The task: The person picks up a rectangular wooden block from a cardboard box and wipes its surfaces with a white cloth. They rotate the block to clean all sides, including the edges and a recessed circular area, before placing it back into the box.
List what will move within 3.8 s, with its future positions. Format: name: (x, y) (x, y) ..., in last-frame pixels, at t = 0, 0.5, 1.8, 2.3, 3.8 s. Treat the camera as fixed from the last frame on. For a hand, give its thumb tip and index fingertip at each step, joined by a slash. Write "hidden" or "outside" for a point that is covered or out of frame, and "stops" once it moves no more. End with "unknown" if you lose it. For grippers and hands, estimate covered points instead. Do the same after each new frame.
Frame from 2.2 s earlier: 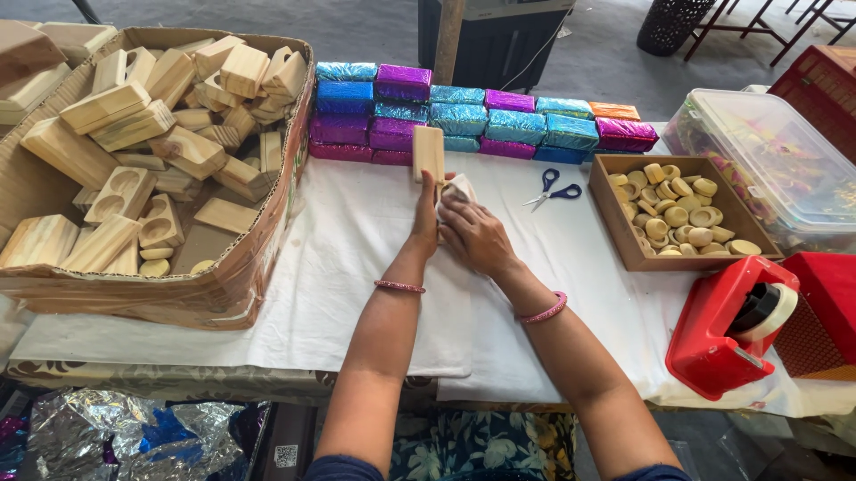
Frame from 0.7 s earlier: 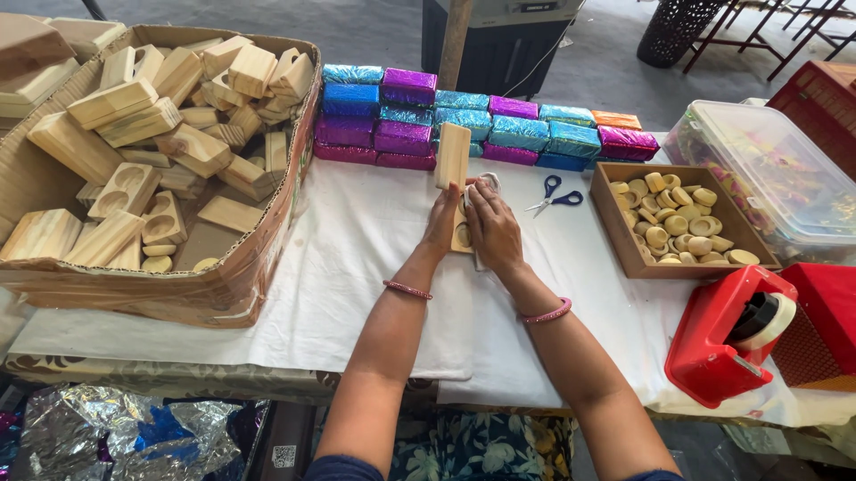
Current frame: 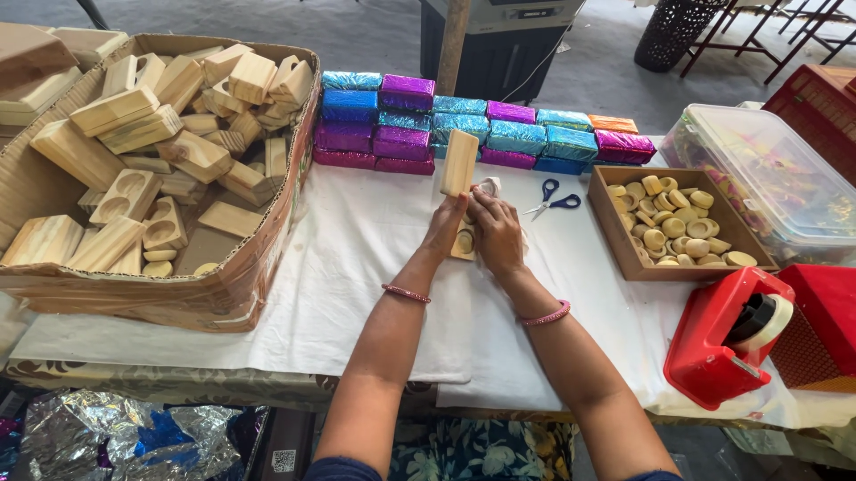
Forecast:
wooden block with swivel lid: (460, 187) (423, 199) (466, 213) (446, 206) (450, 203)
white wiping cloth: (490, 190) (461, 212) (499, 237) (489, 220) (461, 190)
left hand: (461, 193)/(476, 185) (418, 177)/(424, 176) (452, 185)/(462, 194) (441, 183)/(438, 180) (413, 180)/(440, 170)
right hand: (474, 215)/(468, 196) (458, 222)/(455, 210) (528, 188)/(507, 180) (485, 219)/(490, 198) (446, 235)/(442, 222)

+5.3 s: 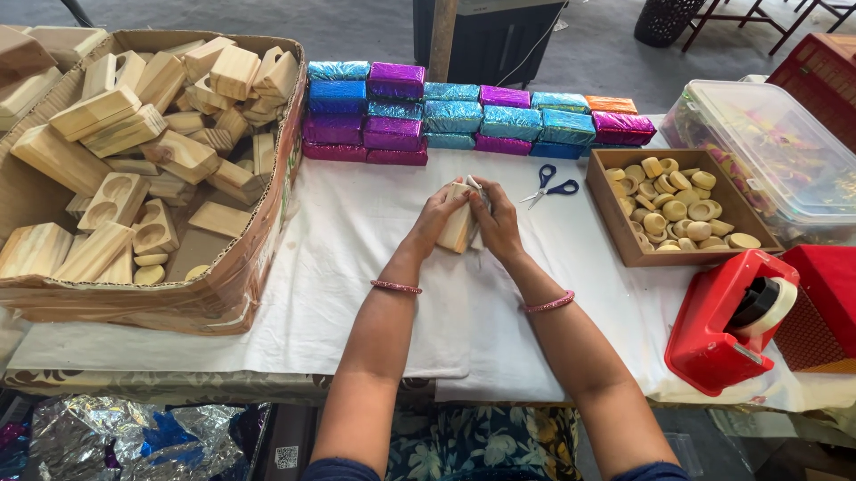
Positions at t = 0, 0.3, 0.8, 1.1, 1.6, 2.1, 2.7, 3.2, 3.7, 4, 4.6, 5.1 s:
wooden block with swivel lid: (457, 223) (459, 223) (462, 230) (465, 233) (467, 232) (470, 226) (462, 208) (447, 198) (476, 196) (470, 200) (454, 180) (472, 205)
white wiping cloth: (473, 188) (472, 187) (477, 191) (482, 196) (489, 198) (489, 237) (477, 233) (468, 237) (513, 193) (502, 174) (457, 191) (501, 184)
left hand: (466, 191)/(465, 178) (469, 198)/(460, 177) (471, 203)/(472, 175) (477, 206)/(469, 173) (481, 206)/(473, 175) (479, 204)/(468, 177) (461, 191)/(457, 174) (437, 179)/(434, 163) (469, 196)/(458, 172) (470, 199)/(467, 187) (427, 188)/(434, 174) (467, 204)/(470, 184)
right hand: (473, 194)/(474, 177) (478, 190)/(468, 185) (473, 193)/(473, 179) (471, 195)/(480, 189) (473, 193)/(488, 194) (485, 187)/(477, 189) (468, 197)/(471, 180) (449, 212)/(456, 194) (509, 180)/(510, 179) (499, 183)/(507, 167) (439, 226)/(436, 195) (495, 187)/(499, 172)

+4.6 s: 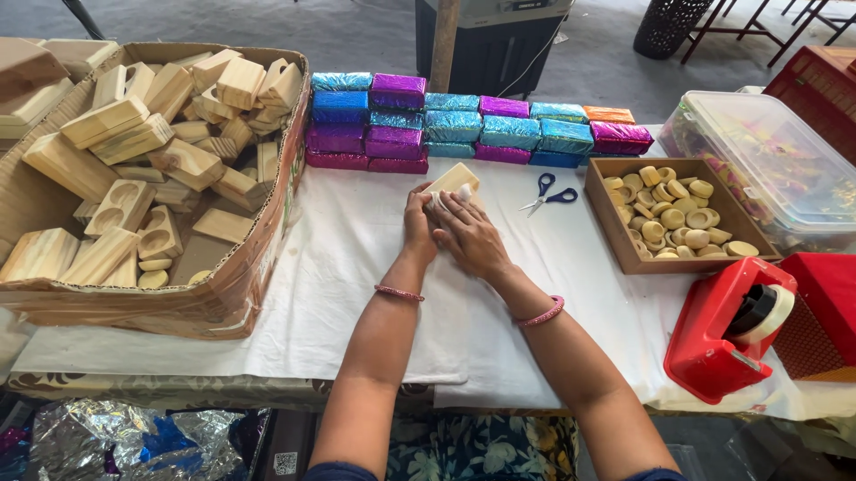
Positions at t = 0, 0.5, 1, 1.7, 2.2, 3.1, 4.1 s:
wooden block with swivel lid: (452, 187) (470, 212) (461, 228) (469, 233) stops
white wiping cloth: (455, 198) (498, 191) (477, 185) (481, 195) (479, 192) (487, 245) (483, 198)
left hand: (426, 195)/(433, 181) (465, 210)/(468, 192) (467, 200)/(473, 191) (481, 215)/(479, 198) (481, 215)/(480, 199) (486, 221)/(478, 209) (484, 220)/(478, 209)
right hand: (437, 232)/(435, 201) (492, 194)/(496, 179) (464, 202)/(467, 182) (489, 193)/(482, 193) (481, 196)/(480, 190) (490, 194)/(483, 199) (490, 193)/(484, 196)

